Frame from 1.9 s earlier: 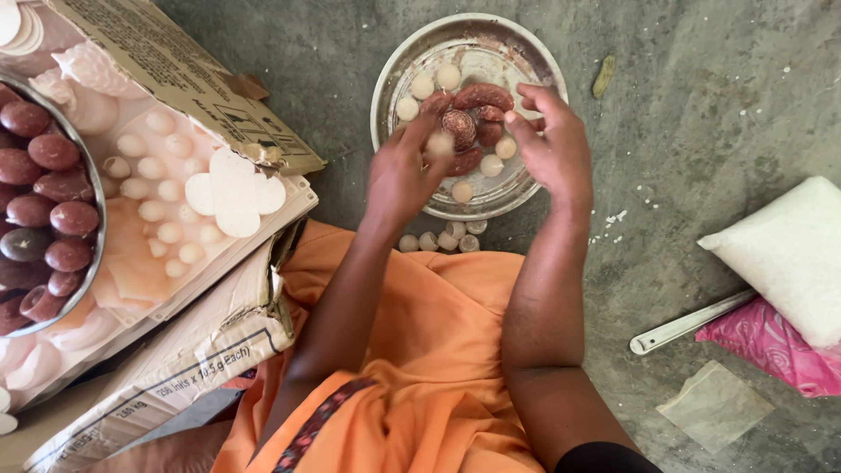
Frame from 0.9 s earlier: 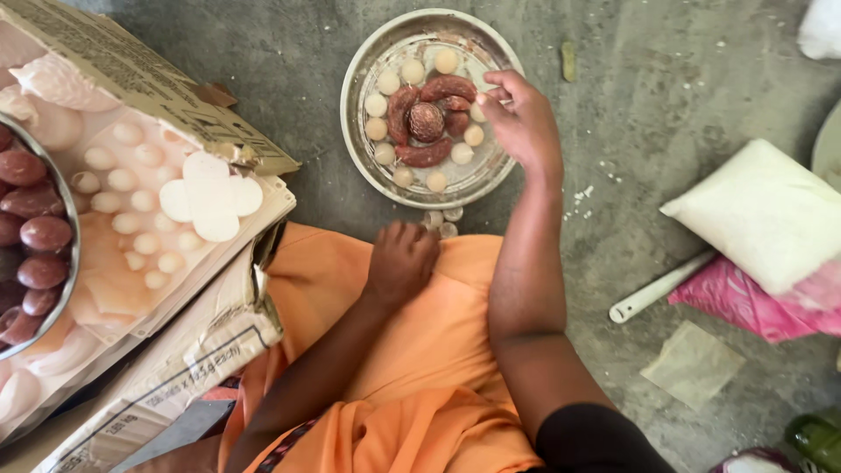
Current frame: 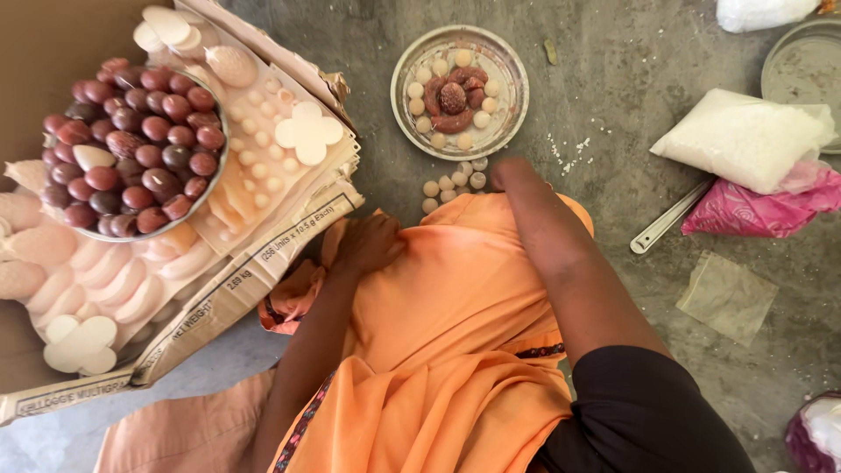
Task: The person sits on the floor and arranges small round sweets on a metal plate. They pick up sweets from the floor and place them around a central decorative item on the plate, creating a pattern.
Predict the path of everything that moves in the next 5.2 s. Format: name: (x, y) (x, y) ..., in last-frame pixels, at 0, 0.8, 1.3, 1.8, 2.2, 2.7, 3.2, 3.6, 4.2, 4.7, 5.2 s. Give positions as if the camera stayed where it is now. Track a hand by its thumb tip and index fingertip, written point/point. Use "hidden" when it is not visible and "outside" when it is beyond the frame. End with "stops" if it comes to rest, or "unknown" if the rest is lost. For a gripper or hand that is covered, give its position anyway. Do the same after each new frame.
small dark red sweet: hidden hidden hidden hidden hidden hidden hidden (550, 192) (550, 151) (550, 114) hidden
left hand: (396, 243)/(393, 231) (298, 291)/(293, 284) (330, 301)/(315, 289) (401, 296)/(402, 287) (422, 283)/(425, 274) (444, 270)/(447, 264) (477, 255)/(479, 251) (466, 256)/(470, 249) (442, 245)/(447, 224) (447, 262)/(456, 223) (423, 247)/(433, 216)
right hand: (487, 190)/(501, 188) (481, 226)/(494, 214) (435, 274)/(441, 250) (417, 244)/(420, 212) (464, 231)/(469, 196) (487, 167)/(500, 149) (517, 203)/(533, 202) (507, 197)/(522, 196) (509, 166)/(511, 170) (569, 146)/(573, 138) (545, 117)/(551, 94)

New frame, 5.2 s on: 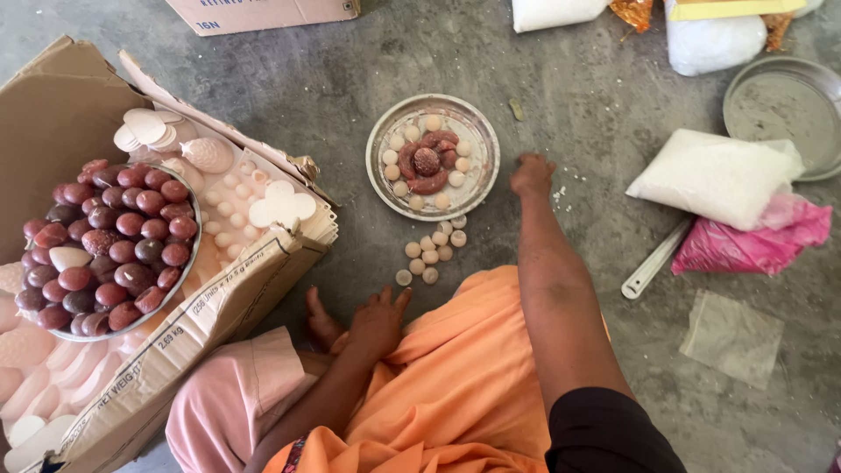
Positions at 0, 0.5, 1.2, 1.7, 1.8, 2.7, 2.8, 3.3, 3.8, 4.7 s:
left hand: (400, 322)/(409, 287) (412, 314)/(417, 277) (405, 315)/(424, 283) (401, 298)/(411, 288) (398, 302)/(408, 289) (406, 289)/(405, 271) (406, 289)/(405, 270) (405, 289)/(404, 272) (405, 287)/(404, 272) (404, 285)/(400, 264)
right hand: (519, 174)/(522, 151) (473, 181)/(474, 182) (420, 253)/(416, 236) (422, 236)/(418, 235) (434, 225)/(428, 222) (447, 236)/(451, 227) (446, 235)/(446, 224) (440, 237)/(442, 224) (433, 233)/(445, 221) (460, 213)/(470, 205)

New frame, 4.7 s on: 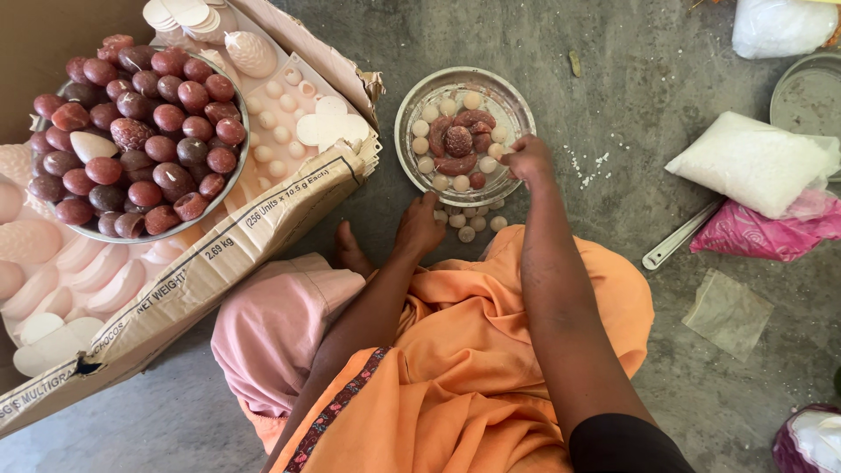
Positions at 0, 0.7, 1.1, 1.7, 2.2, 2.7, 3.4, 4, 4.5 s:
round cream sweet: hidden (438, 195) (465, 164) stops
round cream sweet: hidden hidden hidden hidden (435, 218) (441, 160) (448, 153) stops
left hand: (438, 223)/(436, 201) (447, 200)/(432, 176) (448, 213)/(439, 190) (440, 238)/(454, 211) (437, 216)/(431, 208) (424, 184)/(417, 183) (411, 196)/(401, 185) (400, 186)/(393, 181) (411, 185)/(408, 184)
right hand: (500, 159)/(510, 152) (450, 172)/(455, 169) (479, 152)/(478, 134) (486, 158)/(480, 142) (461, 190)/(449, 173) (443, 172)/(437, 150) (434, 200)/(423, 195) (430, 205)/(422, 187) (479, 137)/(494, 126)

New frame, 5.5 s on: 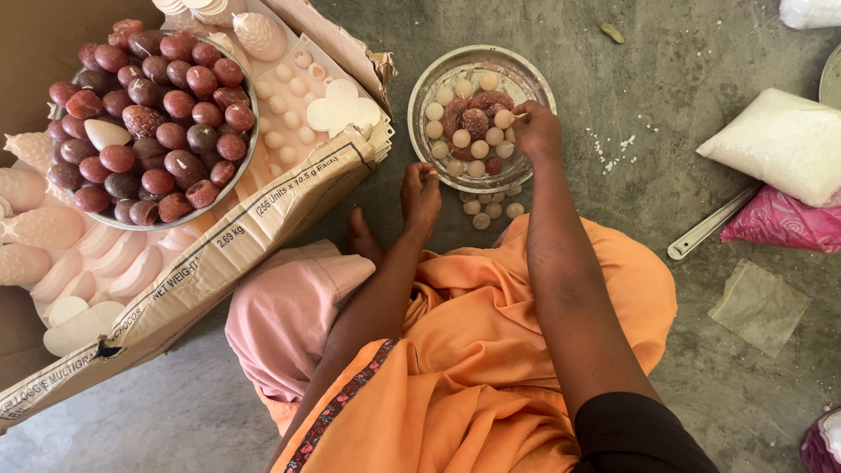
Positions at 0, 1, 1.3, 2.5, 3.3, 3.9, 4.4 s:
left hand: (433, 170)/(431, 168) (436, 177)/(432, 177) (429, 168)/(443, 178) (421, 155)/(435, 156) (426, 154)/(440, 157) (424, 155)/(439, 156) (400, 150)/(421, 144)
right hand: (513, 121)/(516, 113) (456, 209)/(454, 200) (448, 215)/(438, 190) (457, 116)/(460, 97) (469, 82)/(462, 85) (454, 126)/(448, 95) (434, 175)/(418, 152)

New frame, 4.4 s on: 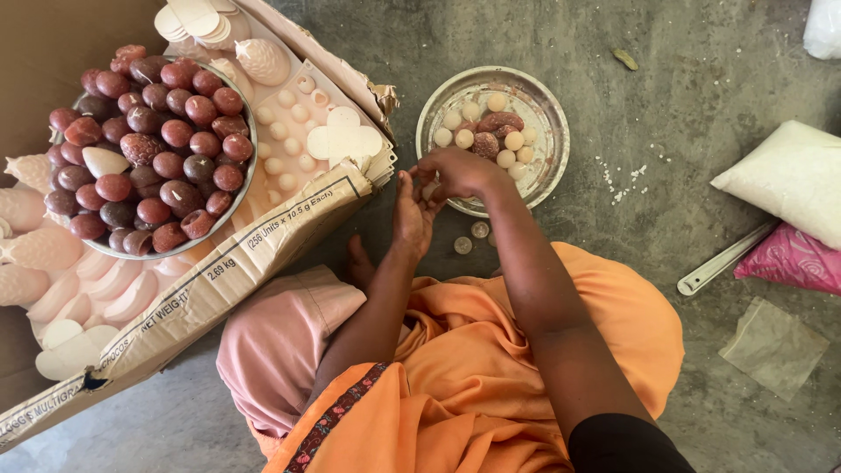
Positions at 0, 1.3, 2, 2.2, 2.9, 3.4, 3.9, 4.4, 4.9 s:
round cream sweet: (430, 191) (478, 123) (485, 122) stops
round cream sweet: hidden hidden hidden hidden (469, 208) (467, 205) (458, 211) (457, 224) (466, 238)
left hand: (400, 174)/(422, 166) (438, 187)/(446, 192) (461, 253)/(455, 234) (461, 250)/(453, 225) (480, 212)/(468, 198) (479, 209)/(467, 196) (465, 214)/(459, 199) (463, 230)/(459, 215) (468, 235)/(464, 217)
right hand: (433, 202)/(417, 177) (482, 126)/(486, 118) (470, 237)/(472, 237) (471, 226)/(463, 218) (498, 125)/(509, 121) (499, 130)/(502, 122) (552, 142)/(551, 131) (510, 239)/(535, 221) (508, 235)/(525, 219)

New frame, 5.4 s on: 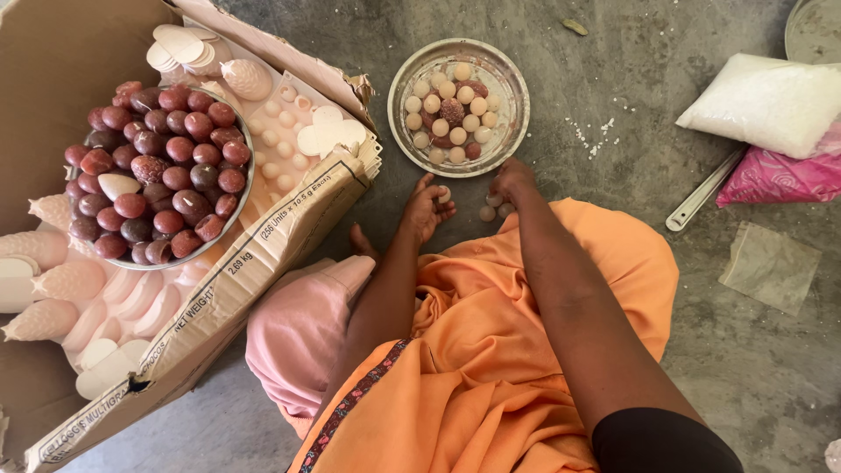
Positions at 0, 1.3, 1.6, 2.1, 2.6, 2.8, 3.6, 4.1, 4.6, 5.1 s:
round cream sweet: (443, 196) (446, 179) (447, 180) (447, 179) (446, 178) (449, 171) (487, 121) (506, 117) stops
round cream sweet: hidden (451, 165) (447, 164) (451, 161) (509, 118) (502, 129) stops
round cream sweet: hidden (502, 101) (496, 140) stops
left hand: (442, 191)/(434, 177) (447, 163)/(454, 155) (454, 167)/(449, 155) (459, 164)/(454, 154) (452, 166)/(443, 152) (446, 161)/(445, 150) (427, 150)/(436, 146) (434, 152)/(443, 148) (450, 165)/(455, 167) (445, 169)/(449, 178)
right hand: (491, 191)/(498, 176) (498, 110)/(497, 92) (498, 153)/(495, 131) (475, 151)/(476, 138) (508, 132)/(504, 113) (510, 140)/(504, 122) (489, 133)/(485, 110) (506, 128)/(508, 114) (497, 187)/(502, 176) (465, 199)/(451, 187)

